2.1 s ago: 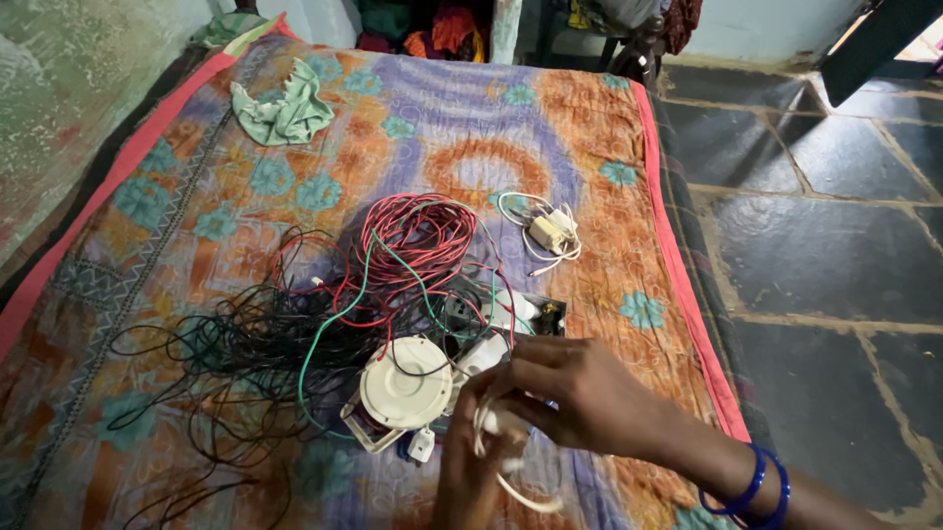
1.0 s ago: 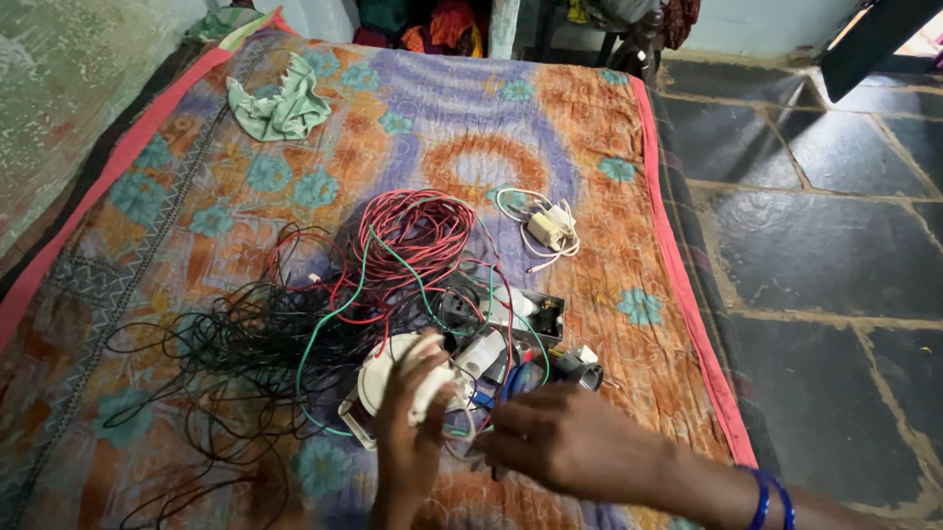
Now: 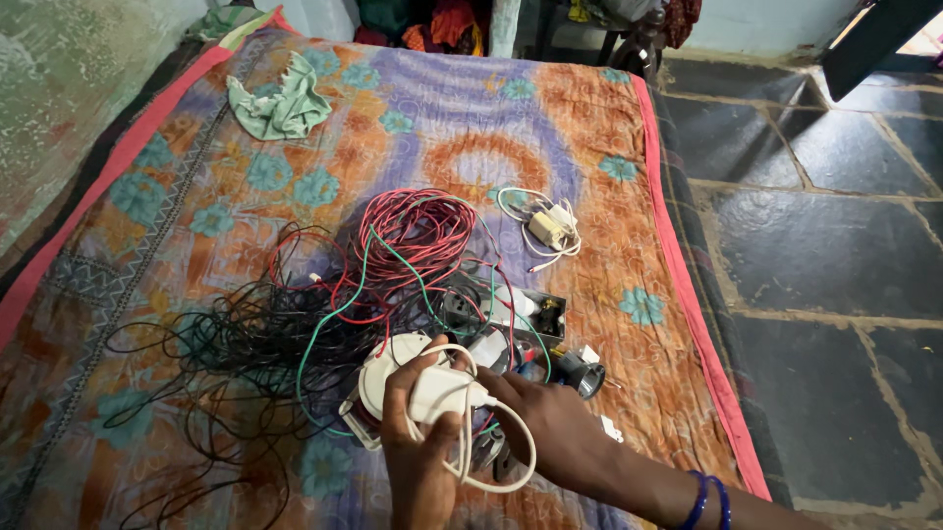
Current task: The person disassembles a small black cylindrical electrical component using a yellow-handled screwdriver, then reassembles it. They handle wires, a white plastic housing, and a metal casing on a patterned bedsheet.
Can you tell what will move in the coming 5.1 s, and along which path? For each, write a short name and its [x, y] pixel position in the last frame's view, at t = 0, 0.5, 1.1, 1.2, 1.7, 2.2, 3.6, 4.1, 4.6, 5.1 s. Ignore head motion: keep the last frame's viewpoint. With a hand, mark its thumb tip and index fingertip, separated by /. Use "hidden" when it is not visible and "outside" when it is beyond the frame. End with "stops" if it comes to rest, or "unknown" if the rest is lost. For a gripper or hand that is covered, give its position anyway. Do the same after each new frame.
white charger with cable: [442, 396] [432, 396] [509, 362] [544, 300] [657, 212] [626, 206] [593, 198] stops
dark grey round socket: [581, 375] [581, 375] [581, 375] [581, 375] [581, 375] [581, 375] [617, 338] hidden hidden hidden
left hand: [458, 404]/[431, 355] [451, 402]/[414, 363] [484, 387]/[457, 340] [481, 381]/[450, 335] [497, 387]/[491, 360] [499, 397]/[497, 380] [490, 438]/[480, 372] [503, 413]/[487, 381] [523, 420]/[512, 389] [518, 417]/[508, 387]
right hand: [504, 423]/[479, 366] [503, 377]/[466, 359] [556, 340]/[528, 320] [589, 294]/[567, 272] [676, 221]/[670, 203] [636, 193]/[647, 185] [603, 364]/[614, 317] [562, 332]/[562, 315] [537, 325]/[545, 309] [543, 325]/[546, 325]

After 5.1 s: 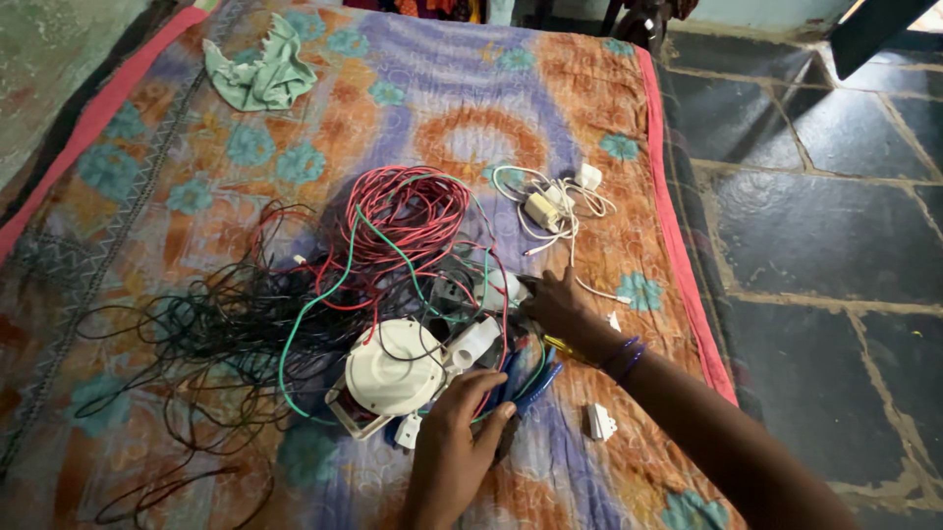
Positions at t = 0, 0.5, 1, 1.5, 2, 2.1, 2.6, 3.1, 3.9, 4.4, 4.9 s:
small black cylindrical lamp holder: hidden hidden hidden [542, 310] [501, 361] [506, 368] [496, 413] [499, 406] [514, 397] stops
rectangular metal casing: [489, 290] [489, 290] [489, 290] [489, 290] [489, 290] [489, 290] [489, 290] [489, 290] [509, 304] stops
left hand: [510, 406]/[500, 376] [510, 407]/[500, 378] [519, 409]/[511, 380] [520, 404]/[494, 359] [502, 394]/[488, 352] [504, 394]/[497, 353] [476, 390]/[511, 385] [480, 388]/[498, 390] [506, 399]/[508, 380] [507, 394]/[511, 379] [498, 383]/[510, 375]
right hand: [536, 309]/[539, 308] [529, 308]/[532, 284] [547, 299]/[548, 284] [580, 298]/[554, 303] [529, 372]/[517, 350] [532, 357]/[516, 342] [505, 412]/[508, 381] [563, 355]/[554, 325] [560, 396]/[553, 345] [561, 397]/[550, 345] [566, 389]/[549, 342]

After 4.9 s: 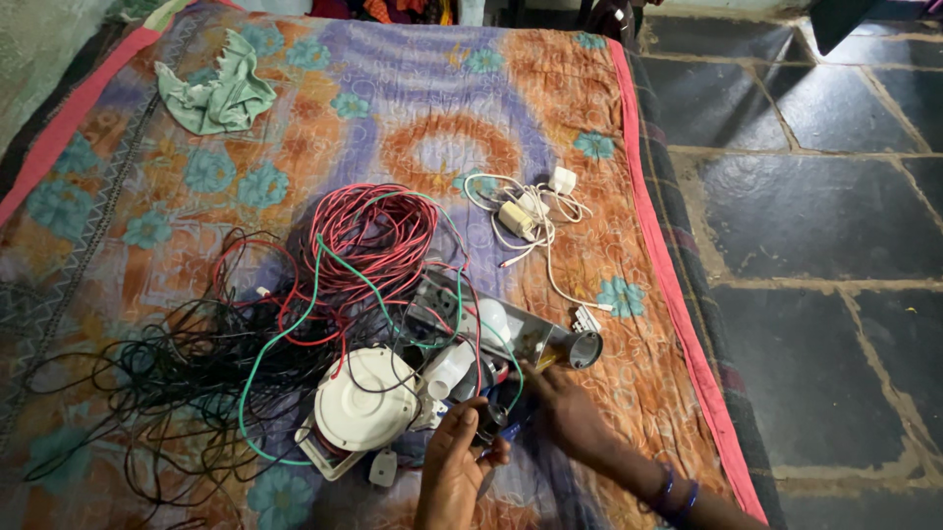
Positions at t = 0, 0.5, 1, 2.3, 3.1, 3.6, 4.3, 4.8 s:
small black cylindrical lamp holder: [491, 421] [457, 411] [438, 424] [409, 436] [472, 420] [487, 419] [478, 421] [478, 426]
small black screw cap: hidden hidden hidden [474, 392] [604, 386] hidden hidden hidden
left hand: [469, 415]/[484, 403] [455, 413]/[468, 398] [428, 424]/[433, 409] [378, 403]/[419, 420] [453, 420]/[465, 401] [482, 430]/[484, 399] [475, 432]/[472, 399] [477, 438]/[473, 404]
right hand: [548, 408]/[528, 360] [469, 401]/[479, 398] [442, 410]/[457, 415] [506, 384]/[484, 362] [600, 391]/[609, 372] [533, 405]/[532, 402] [497, 439]/[495, 428] [507, 435]/[505, 420]

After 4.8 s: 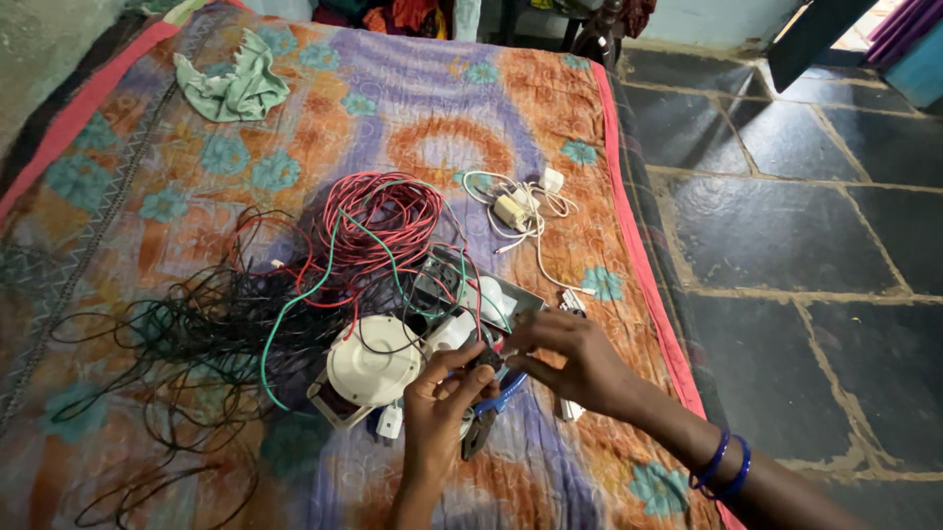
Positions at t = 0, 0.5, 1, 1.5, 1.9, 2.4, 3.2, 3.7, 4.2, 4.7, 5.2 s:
small black cylindrical lamp holder: [488, 362] [484, 362] [551, 379] [567, 377] [571, 379] [577, 380] [578, 381] stops
yellow-handled screwdriver: hidden hidden [581, 324] [615, 385] [625, 393] [627, 387] [617, 391] [623, 391] [629, 392] [628, 390] [621, 397]
left hand: [485, 375]/[481, 349] [490, 375]/[475, 346] [565, 391]/[555, 360] [577, 385]/[569, 361] [575, 387]/[575, 360] [583, 392]/[580, 363] [582, 391]/[582, 365] [583, 393]/[582, 369] stops
right hand: [514, 366]/[513, 352] [547, 354]/[528, 348] [583, 331]/[581, 314] [641, 388]/[635, 383] [636, 406]/[628, 385] [635, 397]/[631, 384] [628, 393]/[628, 392] [626, 395]/[628, 390] [635, 399]/[627, 385] [634, 397]/[626, 385] [627, 403]/[626, 392]

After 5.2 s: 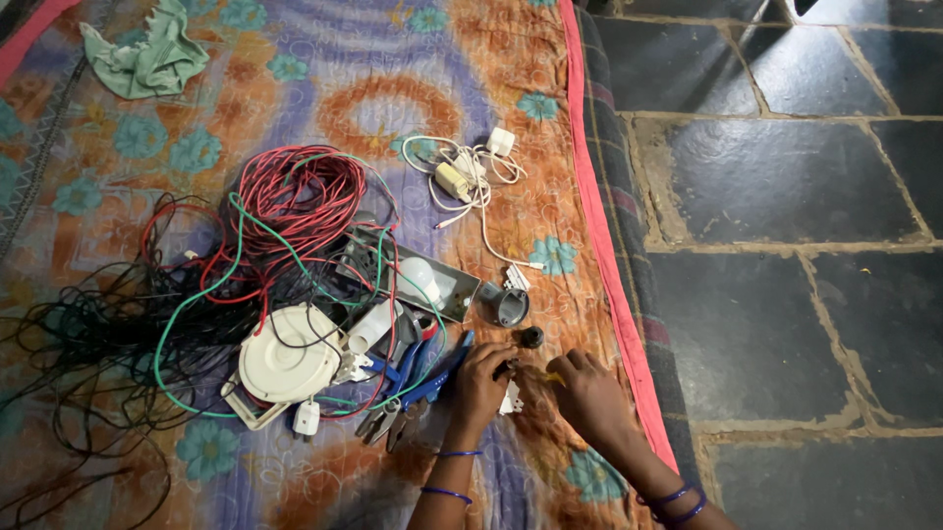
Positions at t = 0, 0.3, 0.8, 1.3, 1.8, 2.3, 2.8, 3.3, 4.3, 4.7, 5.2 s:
small black cylindrical lamp holder: [505, 367] [503, 364] [501, 360] [502, 358] [502, 360] [503, 360] [502, 359] [502, 359] [503, 344] [495, 339] [492, 339]
yellow-handled screwdriver: [550, 377] [572, 334] [519, 335] [516, 342] [517, 341] [518, 341] [513, 345] [512, 350] [522, 333] [519, 322] [521, 319]
left hand: [508, 375]/[513, 351] [511, 372]/[512, 348] [508, 360]/[505, 346] [509, 363]/[510, 344] [508, 364]/[508, 346] [506, 364]/[510, 343] [509, 363]/[507, 347] [508, 365]/[508, 348] [505, 353]/[503, 330] [501, 348]/[497, 322] [500, 347]/[492, 321]
right hand: [556, 383]/[555, 372] [578, 347]/[575, 325] [516, 349]/[527, 350] [515, 358]/[520, 352] [514, 356]/[528, 354] [516, 352]/[528, 357] [518, 363]/[516, 350] [516, 364]/[515, 347] [517, 346]/[513, 335] [508, 334]/[508, 321] [509, 336]/[518, 323]

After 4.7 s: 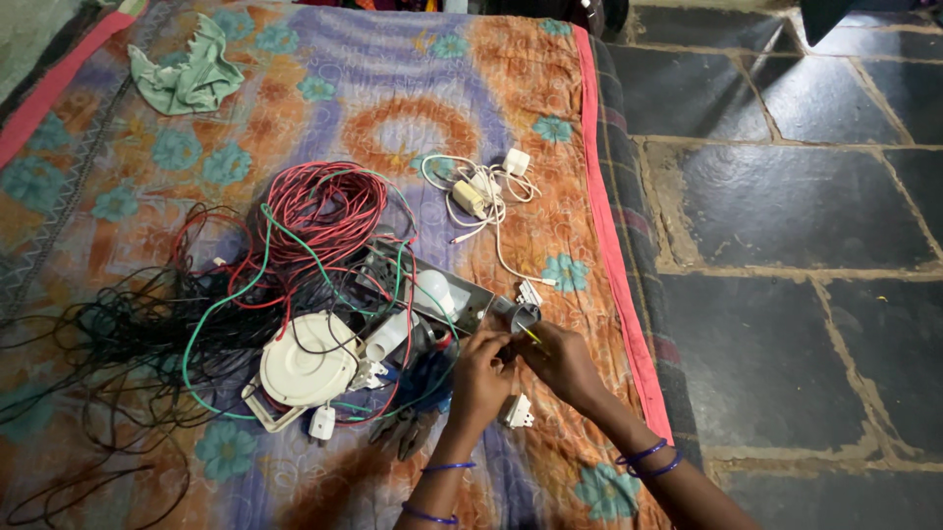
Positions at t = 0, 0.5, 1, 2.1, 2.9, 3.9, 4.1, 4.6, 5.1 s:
small black cylindrical lamp holder: [508, 353] [505, 353] [494, 348] [484, 345] [511, 352] [503, 349] [503, 354] [498, 359] [511, 361]
yellow-handled screwdriver: [532, 337] [534, 335] [559, 327] [548, 340] [563, 340] [576, 339] [585, 347] [591, 357] [587, 358]
left hand: [513, 363]/[510, 337] [513, 362]/[506, 336] [504, 359]/[495, 327] [482, 360]/[480, 327] [517, 373]/[502, 330] [473, 348]/[482, 347] [472, 348]/[484, 350] [468, 349]/[488, 349] [481, 355]/[487, 347]
right hand: [521, 348]/[521, 336] [522, 351]/[531, 338] [527, 340]/[532, 330] [523, 352]/[516, 354] [531, 350]/[527, 354] [534, 357]/[535, 368] [538, 363]/[534, 365] [541, 372]/[539, 371] [537, 373]/[538, 370]

